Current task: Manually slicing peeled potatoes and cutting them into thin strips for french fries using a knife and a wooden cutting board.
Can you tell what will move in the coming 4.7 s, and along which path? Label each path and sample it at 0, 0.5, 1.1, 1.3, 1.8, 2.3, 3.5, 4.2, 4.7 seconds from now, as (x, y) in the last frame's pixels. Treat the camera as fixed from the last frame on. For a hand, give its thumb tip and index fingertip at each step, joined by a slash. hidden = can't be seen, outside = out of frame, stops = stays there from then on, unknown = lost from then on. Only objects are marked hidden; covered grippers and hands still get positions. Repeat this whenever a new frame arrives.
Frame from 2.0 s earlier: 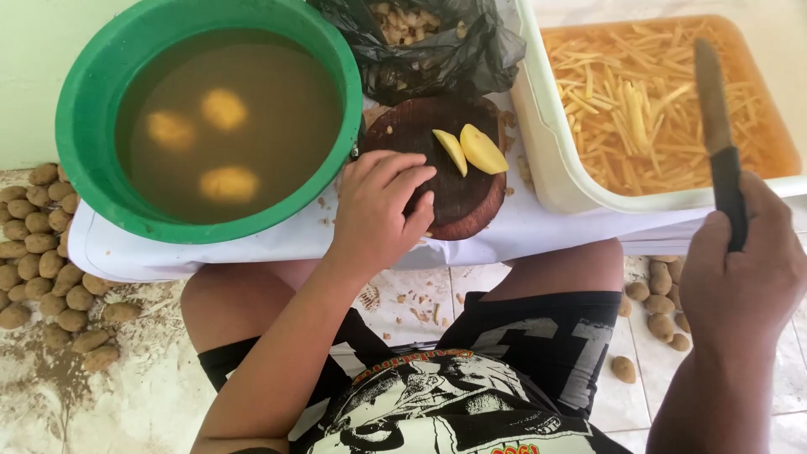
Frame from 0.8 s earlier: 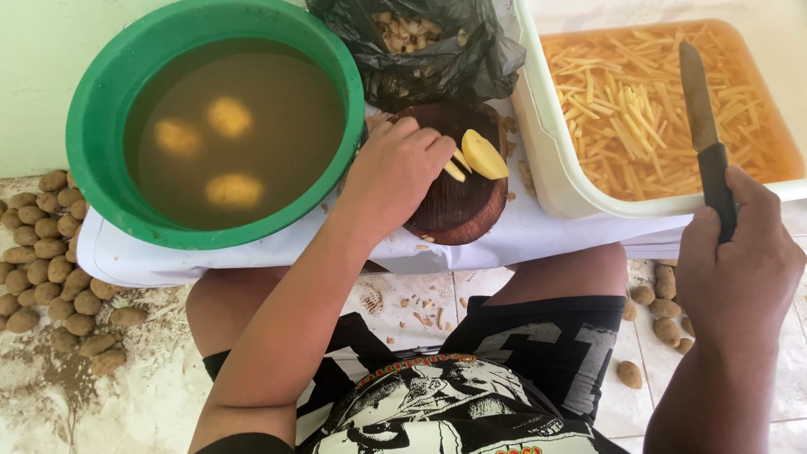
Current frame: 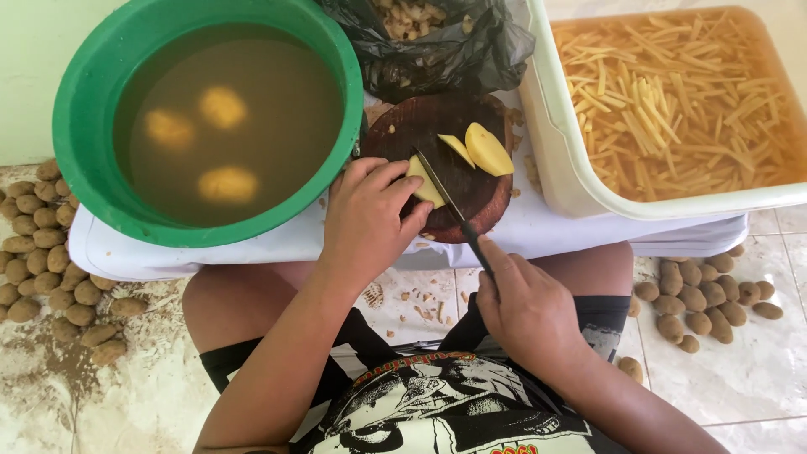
black-handled knife: (462, 219) (460, 220) (457, 236) (466, 218) (467, 232) (475, 207) (455, 223) (455, 224) (463, 230)
yellow potato slice: (424, 183) (426, 182) (419, 199) (423, 181) (414, 193) (424, 168) (427, 185) stops
left hand: (425, 203)/(418, 181) (434, 207)/(419, 184) (434, 219)/(413, 198) (435, 194)/(412, 190) (422, 210)/(404, 201) (435, 192)/(418, 170) (433, 207)/(420, 182) stops
right hand: (487, 274)/(484, 241) (485, 277)/(483, 241) (482, 300)/(480, 251) (492, 279)/(491, 233) (498, 291)/(495, 241) (493, 272)/(497, 223) (476, 276)/(470, 234) (476, 277)/(467, 233) (494, 293)/(489, 250)

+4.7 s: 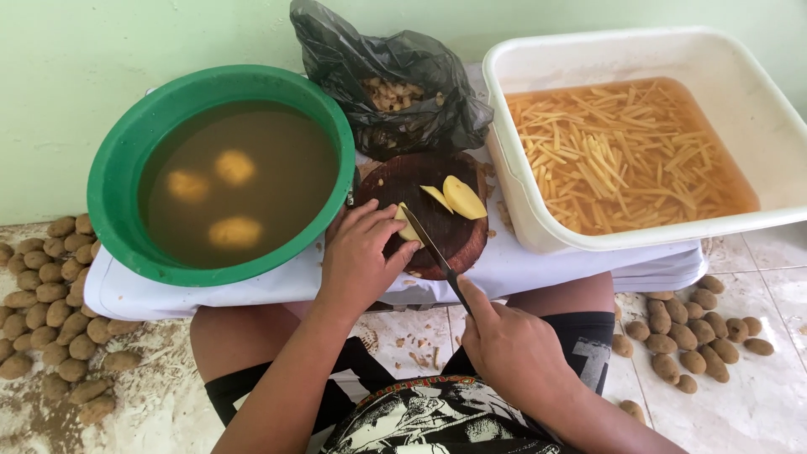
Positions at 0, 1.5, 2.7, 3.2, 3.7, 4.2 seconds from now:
left hand: (415, 245)/(402, 223) (412, 245)/(403, 228) (407, 242)/(401, 235) (405, 242)/(399, 236) (401, 239)/(398, 236) (400, 238)/(398, 236)
right hand: (473, 319)/(466, 279) (467, 314)/(452, 273) (465, 313)/(453, 274) (467, 325)/(457, 285) (461, 315)/(453, 279) (459, 319)/(450, 280)

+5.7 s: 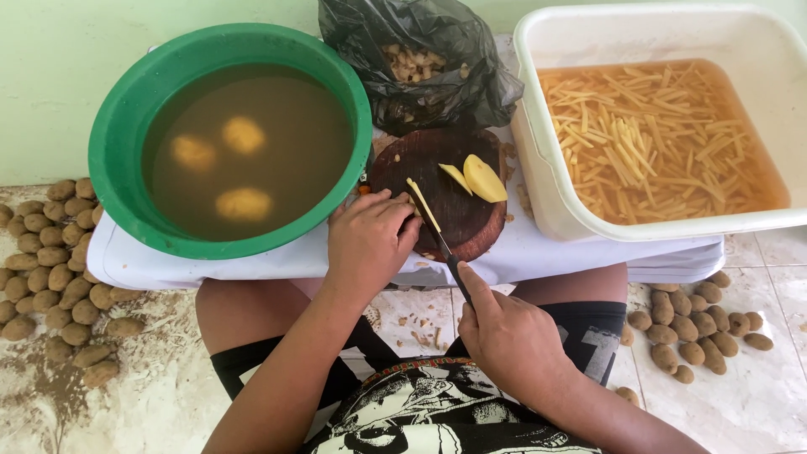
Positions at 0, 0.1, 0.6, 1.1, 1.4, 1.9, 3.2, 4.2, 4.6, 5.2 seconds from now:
black-handled knife: (445, 247) (445, 247) (446, 251) (461, 268) (460, 267) (451, 244) (661, 184) (467, 244) (468, 243) (761, 185)
yellow potato slice: (422, 206) (422, 206) (422, 208) (423, 209) (424, 210) (426, 201) (422, 203) (419, 204) (430, 195) (768, 92)
left hand: (412, 217)/(410, 217) (412, 218)/(410, 216) (413, 218)/(409, 215) (412, 218)/(410, 216) (412, 219)/(409, 214) (412, 217)/(410, 210) (415, 217)/(413, 203) (414, 216)/(413, 215) (414, 218)/(416, 207) (437, 203)/(443, 193)
right hand: (472, 307)/(466, 267) (470, 308)/(464, 267) (472, 314)/(465, 271) (496, 329)/(489, 287) (493, 324)/(486, 283) (480, 298)/(471, 262) (701, 245)/(709, 214) (507, 279)/(493, 262) (510, 274)/(492, 265) (745, 279)/(715, 279)

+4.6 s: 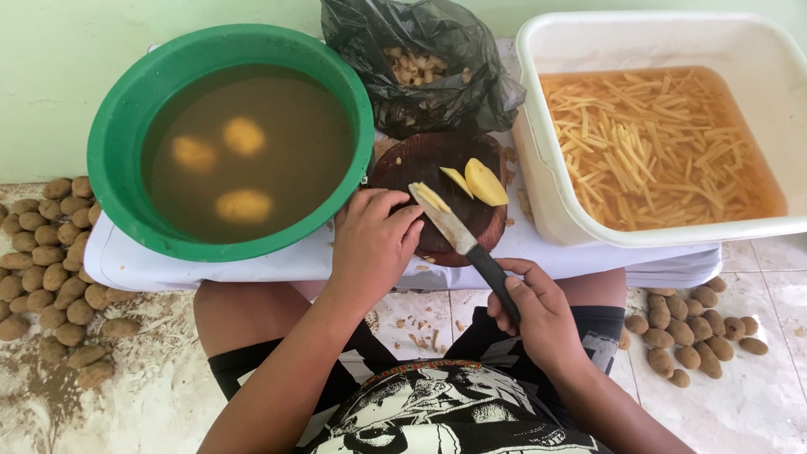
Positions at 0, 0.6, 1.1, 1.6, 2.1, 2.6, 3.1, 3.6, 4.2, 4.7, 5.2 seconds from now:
black-handled knife: (469, 247) (761, 192) (719, 199) (710, 203) (477, 244) (458, 248) (457, 247) (459, 247) (460, 248) (461, 250) (454, 245)
yellow potato slice: (431, 198) (769, 100) hidden hidden hidden hidden hidden hidden hidden hidden hidden
yellow potato slice: (456, 180) (456, 180) (463, 188) (439, 203) (424, 211) stops
left hand: (416, 222)/(418, 211) (439, 207)/(446, 197) (446, 172)/(457, 171) (415, 198)/(429, 202) (416, 224)/(420, 212) (427, 226)/(421, 214) (429, 228)/(421, 215) stops
right hand: (511, 279)/(493, 269) (745, 286)/(715, 285) (724, 276)/(736, 237) (712, 282)/(737, 250) (502, 297)/(505, 262) (477, 304)/(483, 269) (476, 305)/(480, 266) (478, 303)/(478, 264) (483, 303)/(481, 266) (484, 307)/(483, 268) (477, 299)/(473, 262)

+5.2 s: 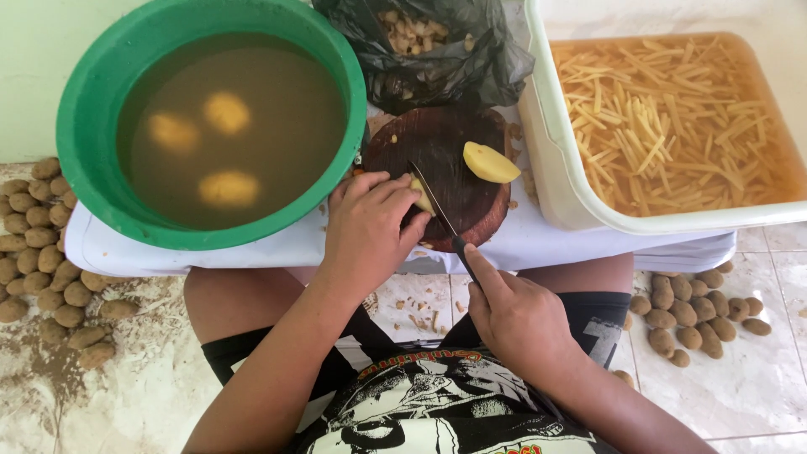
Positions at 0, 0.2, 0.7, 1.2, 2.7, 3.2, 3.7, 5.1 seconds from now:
black-handled knife: (453, 231) (451, 231) (460, 245) (460, 239) (457, 248) (463, 237) (454, 240) (447, 226)
right hand: (476, 287)/(472, 249) (475, 290)/(470, 250) (486, 301)/(482, 266) (482, 296)/(483, 259) (483, 307)/(479, 267) (487, 298)/(488, 260) (479, 299)/(478, 258) (470, 277)/(465, 239)

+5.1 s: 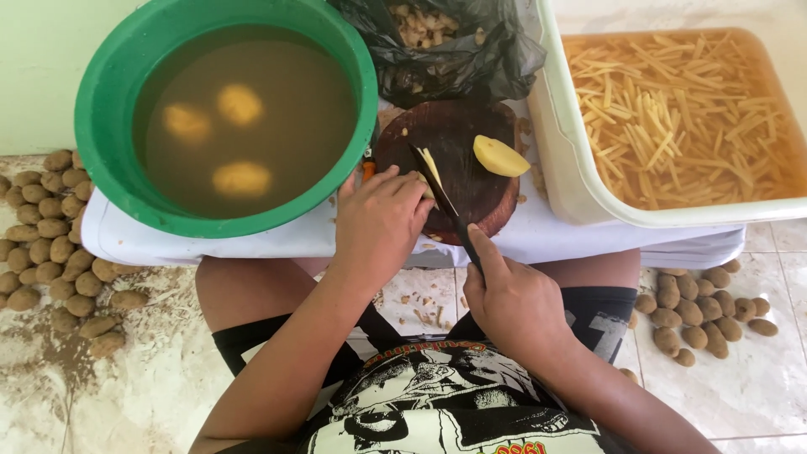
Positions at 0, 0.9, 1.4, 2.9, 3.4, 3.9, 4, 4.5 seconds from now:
black-handled knife: (455, 218) (466, 224) (460, 226) (486, 254) (466, 230) (491, 223) stops
yellow potato slice: (429, 177) (437, 180) (436, 183) (441, 189) (436, 183) (453, 184) (455, 186) (434, 188)
left hand: (434, 200)/(423, 193) (432, 197)/(427, 190) (432, 199)/(428, 190) (426, 204)/(423, 193) (424, 205)/(422, 193) (432, 183)/(448, 170) (426, 180)/(454, 168) (408, 184)/(418, 189)
right hand: (478, 269)/(473, 231) (489, 282)/(491, 244) (487, 280)/(481, 239) (518, 311)/(517, 262) (493, 284)/(490, 245) (535, 272)/(511, 241) (528, 274)/(509, 243) (521, 276)/(522, 233)

